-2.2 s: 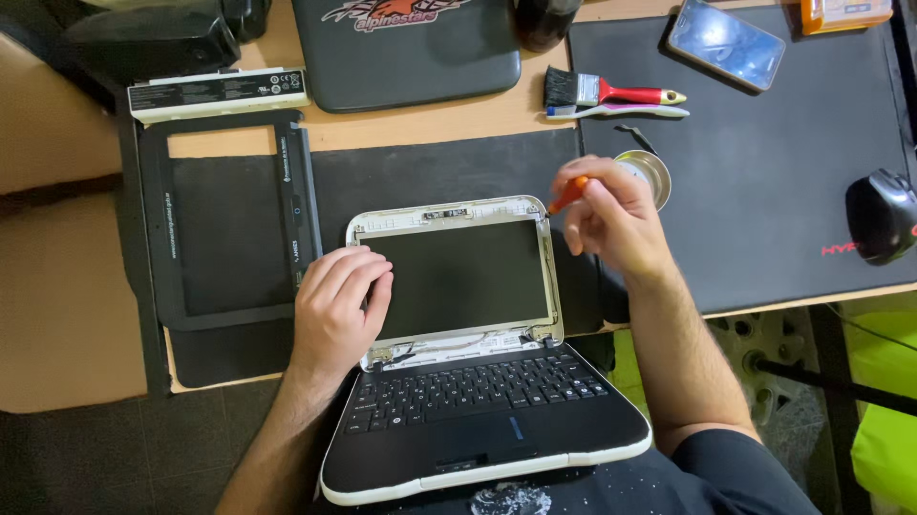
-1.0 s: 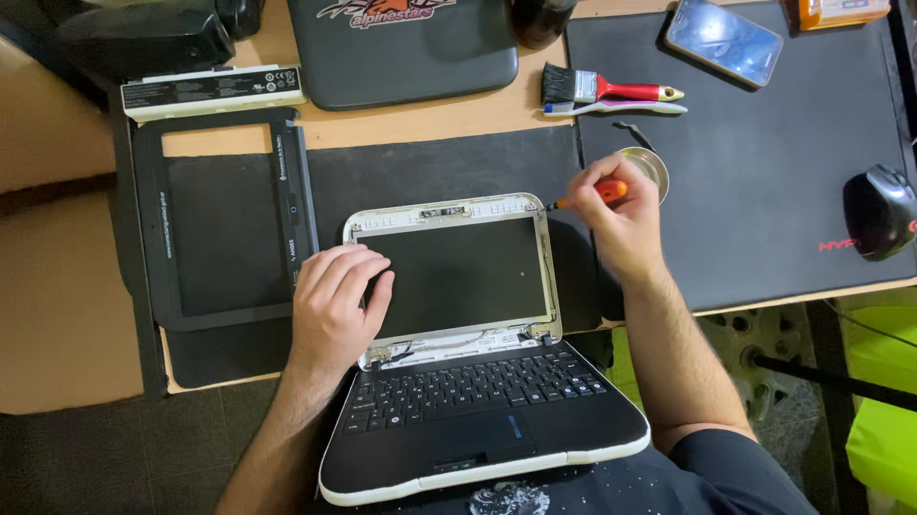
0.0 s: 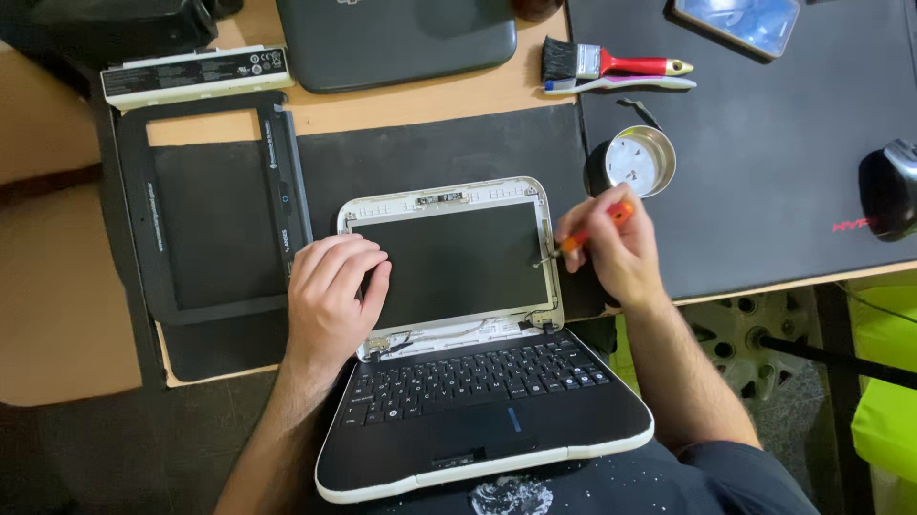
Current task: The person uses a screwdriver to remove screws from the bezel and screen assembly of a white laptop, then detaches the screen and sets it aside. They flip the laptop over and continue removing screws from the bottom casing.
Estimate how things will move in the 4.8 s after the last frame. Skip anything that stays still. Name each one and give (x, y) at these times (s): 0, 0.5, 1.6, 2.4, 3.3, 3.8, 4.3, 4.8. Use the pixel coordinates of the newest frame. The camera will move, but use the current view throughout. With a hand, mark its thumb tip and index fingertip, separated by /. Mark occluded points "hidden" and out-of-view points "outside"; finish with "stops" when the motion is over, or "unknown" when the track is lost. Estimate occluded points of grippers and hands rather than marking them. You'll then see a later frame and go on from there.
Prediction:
orange-handled screwdriver: (587, 233) (735, 160) (323, 209) (330, 213) (332, 209) (321, 208) stops
left hand: (386, 259)/(384, 259) (387, 257)/(387, 259) (359, 266)/(351, 261) (359, 265)/(355, 264) (355, 267)/(351, 270) stops
right hand: (595, 211)/(593, 214) (707, 160)/(698, 161) (323, 221)/(291, 179) (330, 219)/(309, 188) (329, 234)/(316, 191) (317, 204)/(303, 204) (321, 224)/(302, 191) (323, 204)/(292, 196)

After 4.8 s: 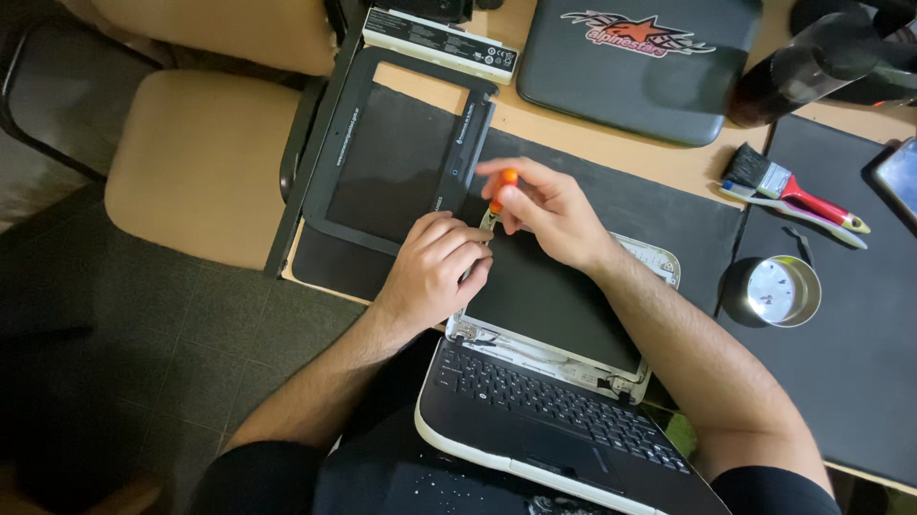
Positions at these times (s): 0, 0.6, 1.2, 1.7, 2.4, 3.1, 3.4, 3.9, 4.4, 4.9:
orange-handled screwdriver: (503, 190) (528, 188) (828, 306) (845, 345) (707, 383) (704, 386) (699, 389) (700, 388) (700, 388) (690, 385)
left hand: (492, 253)/(490, 255) (491, 255)/(489, 258) (498, 259)/(497, 257) (500, 256)/(500, 256) (499, 257)/(499, 256) (492, 286)/(493, 286) stops
right hand: (503, 190)/(481, 172) (521, 183)/(520, 185) (775, 285)/(805, 289) (794, 317)/(814, 324) (674, 374)/(713, 364) (714, 396)/(712, 362) (720, 401)/(705, 387) (729, 398)/(696, 371) (702, 395)/(691, 378) (664, 388)/(692, 352)

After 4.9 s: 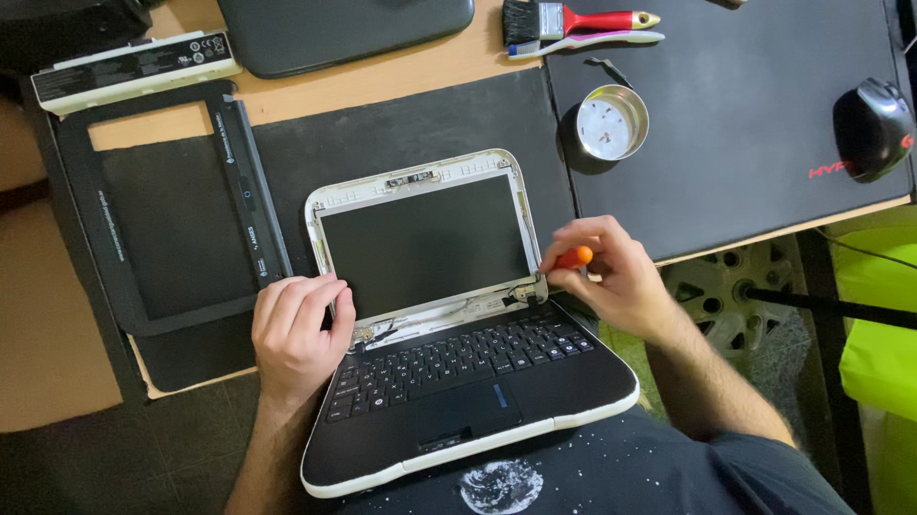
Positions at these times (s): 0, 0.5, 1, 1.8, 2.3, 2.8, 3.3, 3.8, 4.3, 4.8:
orange-handled screwdriver: (567, 260) (665, 174) (686, 130) (308, 323) (313, 320) (300, 336) (279, 357) (280, 349) (276, 347) (291, 342)
white laptop with black keyboard: (449, 328) (448, 328) (448, 329) (410, 346) (407, 346) (411, 345) stops
left hand: (343, 285)/(347, 287) (343, 284)/(347, 286) (341, 282)/(341, 284) (302, 313)/(311, 312) (299, 311)/(300, 290) (307, 312)/(308, 288) (309, 308)/(308, 298) (313, 304)/(313, 303) stops
right hand: (550, 276)/(554, 231) (639, 175)/(671, 158) (648, 122)/(650, 121) (327, 325)/(306, 299) (334, 323)/(313, 302) (323, 331)/(312, 321) (314, 350)/(289, 345) (317, 355)/(290, 321) (303, 324)/(297, 343) (323, 357)/(304, 323)

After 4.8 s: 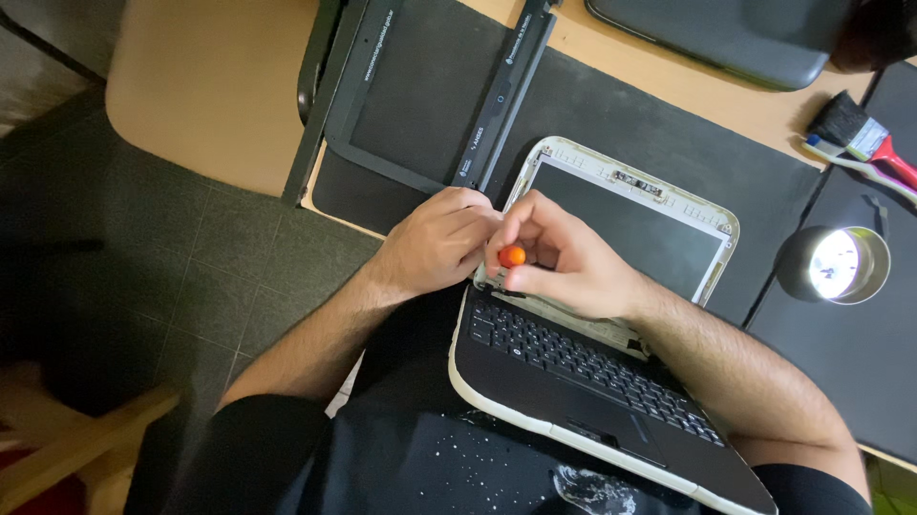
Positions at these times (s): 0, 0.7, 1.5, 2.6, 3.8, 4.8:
orange-handled screwdriver: (510, 256) (510, 238) outside (876, 294) outside outside
white laptop with black keyboard: (556, 328) (556, 326) (587, 327) (598, 334) (592, 337) (643, 288)
left hand: (497, 230)/(498, 232) (497, 230)/(495, 237) (516, 220)/(535, 229) (573, 226)/(582, 189) (509, 286)/(517, 214) (564, 226)/(558, 122)
right hand: (504, 283)/(494, 242) (521, 238)/(490, 231) (852, 294)/(867, 300) (750, 286)/(798, 269) (714, 356)/(719, 302) (754, 299)/(845, 251)

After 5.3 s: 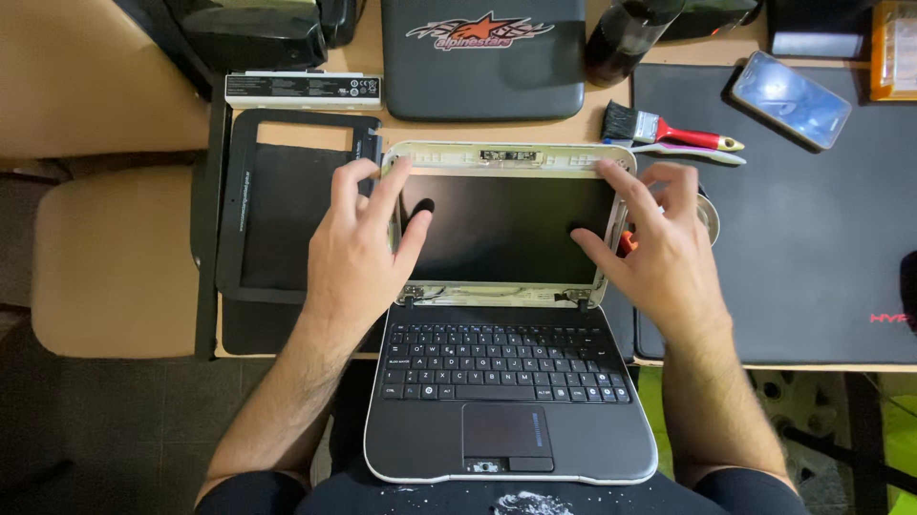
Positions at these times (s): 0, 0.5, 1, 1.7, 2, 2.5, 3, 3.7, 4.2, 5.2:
orange-handled screwdriver: (628, 245) (628, 245) (628, 245) (628, 245) (628, 245) (628, 245) (644, 264) (672, 293) (594, 285) (596, 291)
LCD screen panel: (502, 229) (507, 237) (515, 301) (506, 347) (505, 346) (503, 359) stops
left hand: (426, 214)/(407, 164) (438, 206)/(416, 184) (393, 306)/(398, 292) (393, 362)/(396, 358) (396, 364)/(396, 350) (391, 372)/(399, 356) (497, 342)/(497, 320) (528, 305)/(521, 303) stops
right hand: (578, 232)/(604, 165) (570, 230)/(625, 187) (620, 309)/(630, 303) (623, 384)/(626, 379) (622, 380)/(609, 350) (618, 398)/(609, 366) (656, 283)/(664, 279) (647, 308)/(677, 276) (573, 306)/(613, 266) (571, 311)/(610, 276)

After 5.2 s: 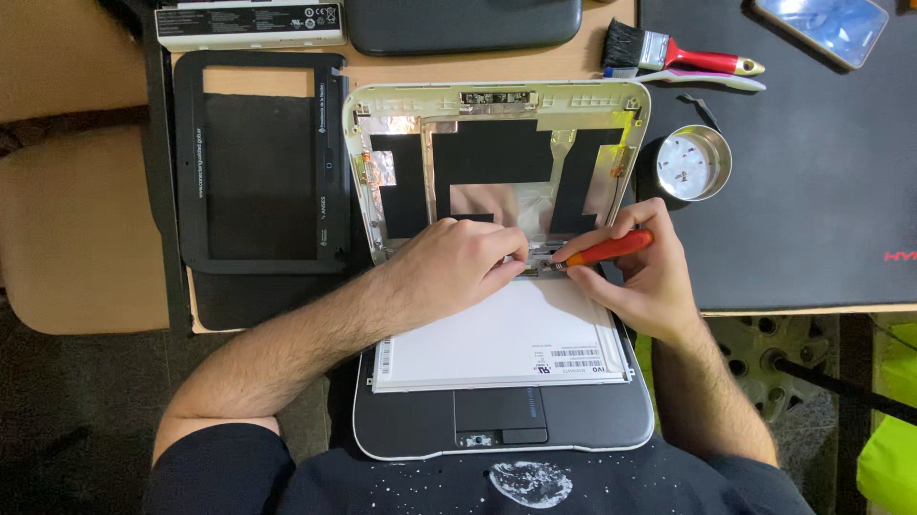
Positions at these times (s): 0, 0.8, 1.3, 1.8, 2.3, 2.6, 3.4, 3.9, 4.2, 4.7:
orange-handled screwdriver: (599, 253) (601, 259) (600, 260) (592, 262) (589, 266) (644, 250) (654, 224) (654, 224) (654, 224) hidden
LCD screen panel: (500, 322) (500, 322) (500, 322) (500, 322) (500, 322) (500, 322) (500, 322) (495, 326) (503, 243) (644, 241)
left hand: (518, 262)/(517, 260) (518, 263)/(514, 260) (518, 262)/(514, 259) (515, 266)/(516, 261) (520, 263)/(516, 257) (521, 257)/(517, 252) (364, 292)/(395, 293) (381, 295)/(391, 293) (365, 255)/(368, 255) (388, 221)/(388, 224)
right hand: (570, 271)/(612, 231) (574, 278)/(615, 247) (571, 277)/(616, 249) (568, 278)/(606, 255) (559, 281)/(599, 261) (607, 258)/(666, 221) (606, 284)/(594, 278) (602, 295)/(594, 290) (625, 268)/(622, 265) (753, 286)/(753, 257)

